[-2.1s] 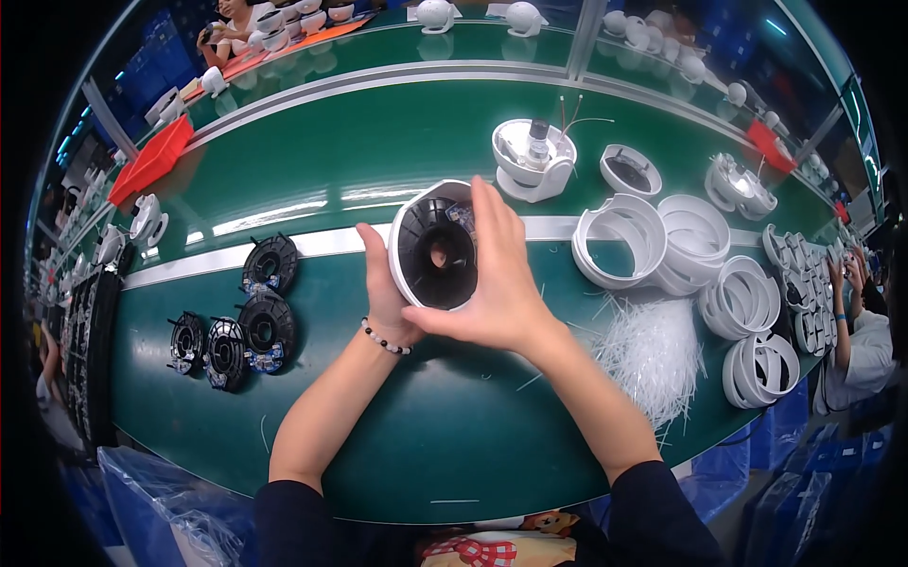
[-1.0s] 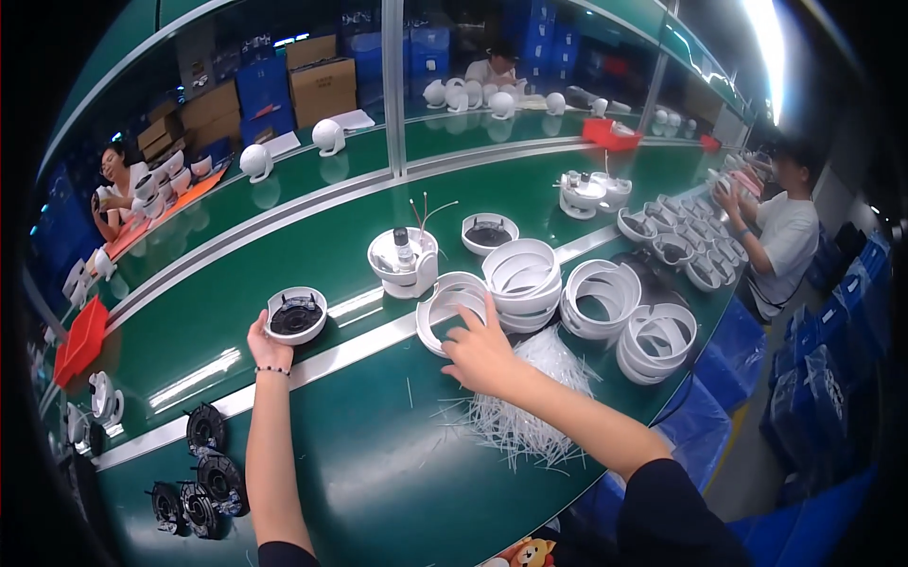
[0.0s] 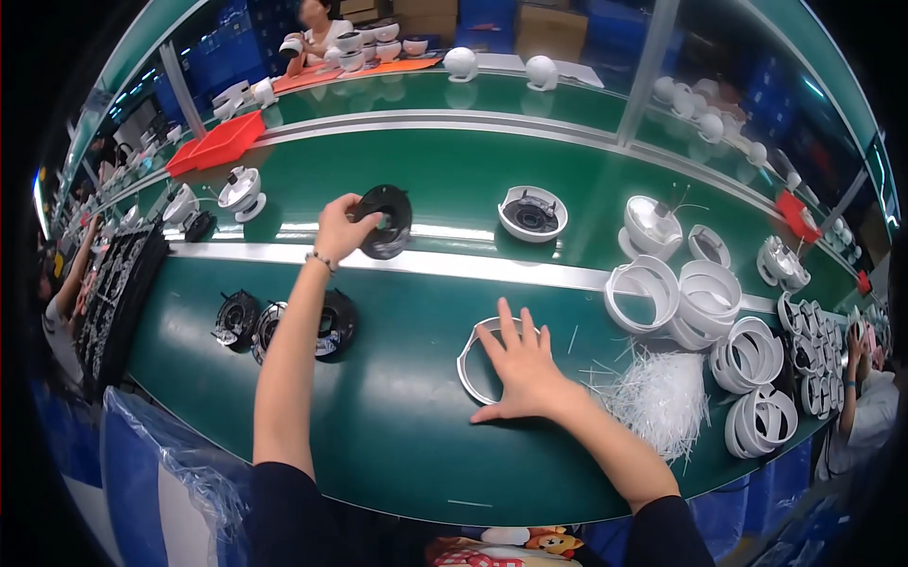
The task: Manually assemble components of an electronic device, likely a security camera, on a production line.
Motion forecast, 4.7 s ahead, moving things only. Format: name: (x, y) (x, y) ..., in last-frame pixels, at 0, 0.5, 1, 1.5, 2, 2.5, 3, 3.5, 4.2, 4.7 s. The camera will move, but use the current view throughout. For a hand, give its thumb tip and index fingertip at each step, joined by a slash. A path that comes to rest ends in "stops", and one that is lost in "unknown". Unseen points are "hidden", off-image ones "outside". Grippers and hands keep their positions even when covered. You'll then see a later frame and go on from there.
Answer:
white plastic housing ring: (497, 361) (534, 295) (523, 300) (537, 294) (515, 305) (520, 305) (526, 292) (541, 236) (531, 227) (531, 227)
black round insert with circuit board: (382, 221) (482, 278) (499, 311) (518, 311) (511, 309) (516, 309) (525, 294) (541, 236) (531, 227) (531, 227)
white plastic housing ring: (641, 295) (641, 295) (641, 295) (641, 295) (641, 295) (641, 295) (641, 295) (641, 295) (642, 296) (518, 354)
black round insert with circuit board: (331, 323) (331, 323) (331, 323) (331, 323) (331, 323) (331, 323) (331, 323) (331, 323) (328, 324) (366, 258)
left hand: (379, 216)/(369, 211) (498, 304)/(468, 270) (459, 276)/(512, 280) (460, 279)/(525, 298) (464, 277)/(511, 284) (458, 273)/(519, 292) (474, 278)/(508, 277) (472, 212)/(497, 211) (310, 308)/(323, 275) (354, 253)/(354, 232)
right hand: (480, 417)/(486, 328) (509, 308)/(569, 259) (493, 346)/(556, 257) (506, 328)/(556, 261) (485, 367)/(537, 266) (495, 371)/(531, 266) (476, 341)/(541, 276) (606, 285)/(624, 255) (634, 327)/(638, 319) (529, 409)/(525, 407)

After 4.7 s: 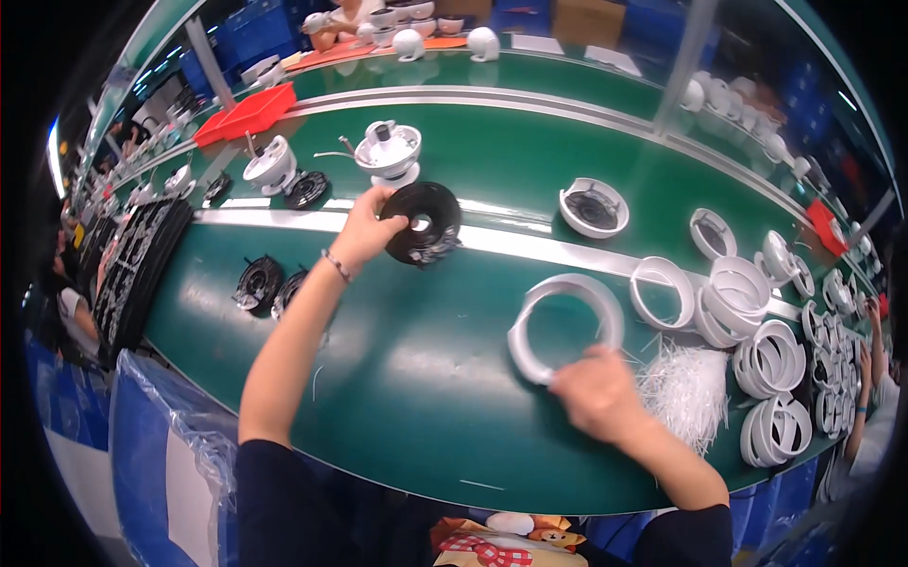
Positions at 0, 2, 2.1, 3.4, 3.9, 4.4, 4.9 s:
white plastic housing ring: (565, 330) (349, 269) (344, 269) (475, 187) (322, 177) stops
black round insert with circuit board: (421, 224) (343, 268) (338, 269) (473, 187) (322, 177) stops
white plastic housing ring: (661, 292) (661, 292) (661, 292) (627, 293) (479, 339) (467, 347) (487, 232)
black round insert with circuit board: (306, 189) (306, 189) (306, 189) (306, 189) (322, 187) (330, 200) (289, 217)
left hand: (405, 221)/(405, 201) (357, 247)/(427, 253) (357, 247)/(426, 253) (477, 179)/(465, 174) (325, 181)/(333, 163) (341, 205)/(321, 174) (300, 215)/(299, 204)
right hand: (569, 388)/(565, 385) (380, 331)/(445, 242) (381, 330)/(440, 239) (535, 314)/(542, 302) (362, 372)/(361, 363) (335, 384)/(370, 288) (295, 263)/(383, 190)

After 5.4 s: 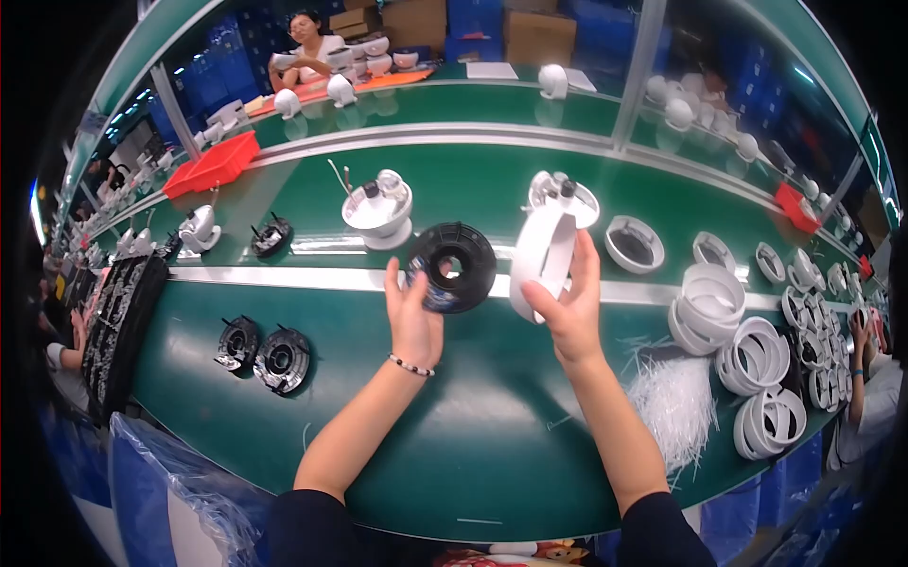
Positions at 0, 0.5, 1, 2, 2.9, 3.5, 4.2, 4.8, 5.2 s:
white plastic housing ring: (543, 262) (500, 275) (467, 279) (424, 279) (359, 303) (348, 297) (309, 297) (288, 300) (268, 298)
black round insert with circuit board: (450, 268) (454, 289) (407, 263) (376, 285) (358, 305) (331, 304) (299, 305) (286, 304) (262, 303)
left hand: (421, 273)/(405, 256) (425, 275)/(449, 257) (410, 284)/(400, 247) (332, 265)/(395, 253) (332, 266)/(389, 269) (297, 266)/(363, 262) (273, 270)/(330, 264) (253, 284)/(312, 274) (236, 279)/(282, 268)
right hand: (520, 287)/(574, 230) (488, 302)/(540, 236) (452, 294)/(521, 249) (421, 290)/(471, 251) (349, 348)/(408, 254) (323, 327)/(405, 252) (298, 341)/(356, 247) (275, 340)/(336, 257) (255, 336)/(315, 251)

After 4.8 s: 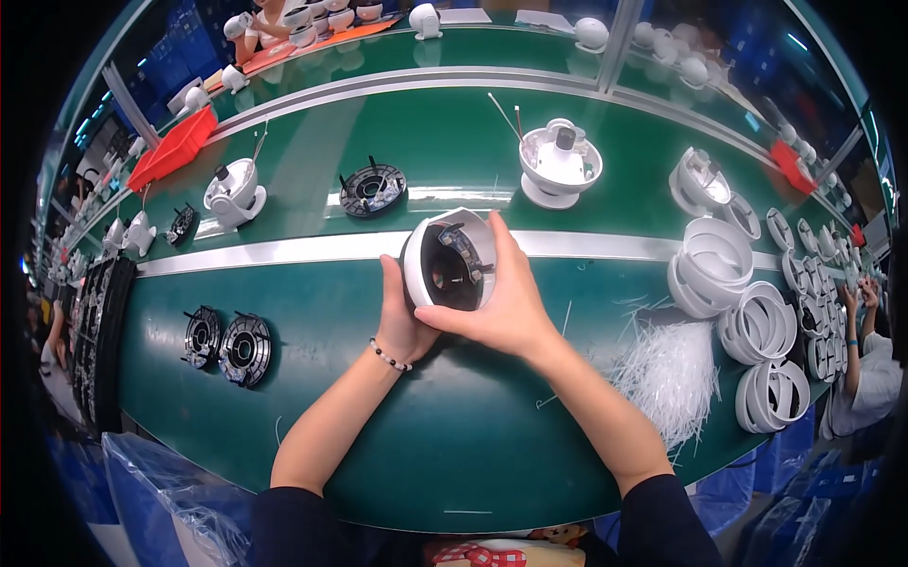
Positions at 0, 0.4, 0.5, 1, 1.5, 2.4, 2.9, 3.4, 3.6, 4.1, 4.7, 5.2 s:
white plastic housing ring: (450, 265) (415, 264) (393, 269) (359, 270) (307, 277) (292, 203) (298, 188) (315, 169) (306, 158) stops
black round insert with circuit board: (447, 271) (390, 272) (375, 275) (338, 276) (310, 280) (289, 207) (300, 188) (316, 170) (307, 160) stops
white plastic housing ring: (717, 252) (717, 252) (717, 252) (717, 252) (717, 252) (717, 252) (606, 250) (564, 221) (586, 179) (411, 354) (437, 302) (377, 228)
black round insert with circuit board: (372, 190) (372, 190) (372, 190) (372, 190) (372, 190) (372, 190) (372, 190) (372, 190) (372, 190) (419, 180) (256, 183) (242, 231)
left hand: (375, 249)/(448, 234) (344, 244)/(410, 227) (339, 245)/(404, 230) (323, 245)/(385, 236) (287, 252)/(363, 243) (267, 195)/(287, 190) (291, 173)/(278, 171) (334, 165)/(326, 153) (336, 162)/(326, 147) (415, 184)/(403, 149) (251, 185)/(245, 170) (214, 243)/(245, 207)
right hand: (426, 318)/(498, 213) (408, 318)/(471, 205) (395, 327)/(454, 201) (366, 307)/(442, 206) (330, 337)/(379, 220) (315, 301)/(366, 191) (575, 295)/(597, 292) (562, 249)/(578, 256) (568, 216)/(569, 218) (334, 415)/(343, 399) (296, 353)/(364, 225) (224, 265)/(297, 172)

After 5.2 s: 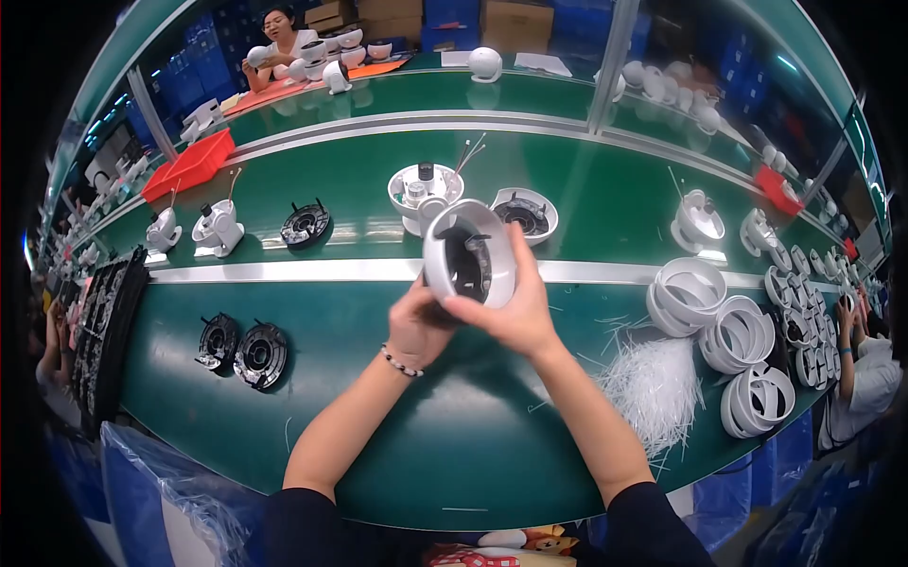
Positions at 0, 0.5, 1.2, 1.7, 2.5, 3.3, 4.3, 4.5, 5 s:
white plastic housing ring: (470, 259) (427, 284) (373, 273) (329, 287) (302, 288) (362, 213) (348, 208) stops
black round insert with circuit board: (457, 272) (434, 306) (375, 292) (352, 292) (321, 290) (365, 212) (348, 208) stops
white plastic housing ring: (688, 289) (688, 289) (688, 289) (688, 289) (688, 289) (688, 289) (688, 289) (396, 360) (422, 260)
black round insert with circuit board: (305, 224) (305, 224) (305, 224) (305, 224) (305, 224) (305, 224) (271, 253) (255, 257) (221, 266)
left hand: (433, 282)/(456, 249) (420, 271)/(458, 265) (350, 256)/(397, 242) (319, 255)/(380, 254) (324, 279)/(355, 261) (337, 193)/(334, 185) (283, 254)/(288, 245) (268, 267)/(268, 253) (250, 289)/(234, 252)
right hand: (452, 304)/(520, 227) (425, 352)/(447, 228) (374, 316)/(436, 231) (337, 340)/(399, 238) (320, 328)/(361, 238) (571, 244)/(582, 227) (319, 371)/(324, 310) (303, 406)/(277, 316) (254, 270)/(311, 224)

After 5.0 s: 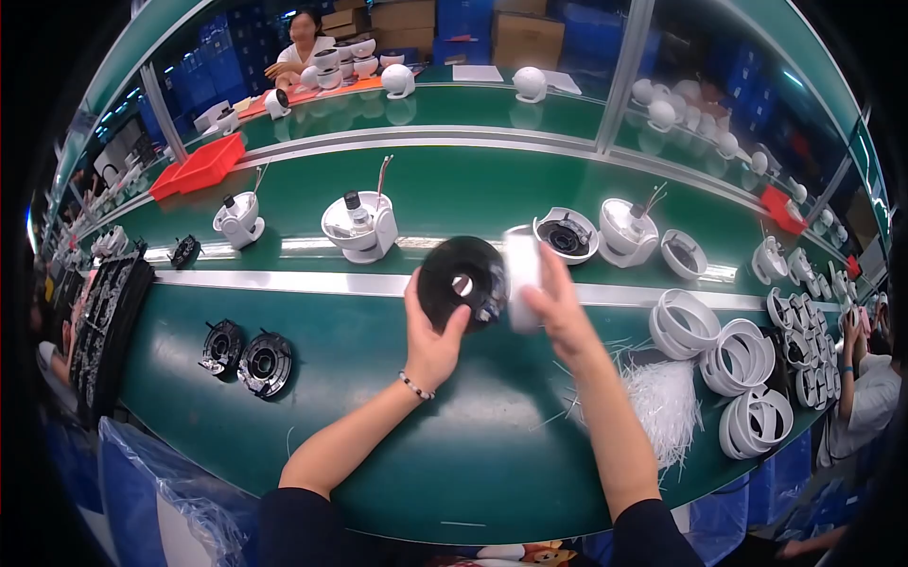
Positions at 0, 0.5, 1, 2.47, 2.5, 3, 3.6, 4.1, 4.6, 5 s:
white plastic housing ring: (522, 281) (450, 316) (436, 298) (331, 324) (325, 323) (279, 309) (287, 223) (258, 226) stops
black round insert with circuit board: (463, 283) (432, 331) (398, 306) (326, 326) (321, 324) (280, 312) (289, 224) (258, 226) stops
white plastic housing ring: (685, 320) (685, 320) (685, 320) (685, 320) (685, 320) (685, 320) (685, 320) (517, 277) (264, 363) (292, 297)
black round insert with circuit board: (265, 364) (265, 364) (265, 364) (265, 364) (265, 364) (265, 364) (265, 364) (265, 364) (197, 339) (283, 250)
left hand: (469, 310)/(436, 265) (401, 298)/(457, 301) (369, 293)/(418, 278) (301, 280)/(359, 291) (300, 281)/(354, 290) (276, 281)/(321, 284) (277, 211)/(294, 217) (178, 289)/(178, 273) (183, 335)/(181, 312) (229, 267)/(233, 244)
right hand: (518, 292)/(541, 247) (436, 374)/(480, 262) (410, 332)/(474, 254) (326, 371)/(359, 274) (323, 370)/(354, 273) (280, 356)/(317, 263) (461, 261)/(482, 241) (481, 297)/(492, 303) (271, 406)/(252, 341) (270, 309)/(314, 259)

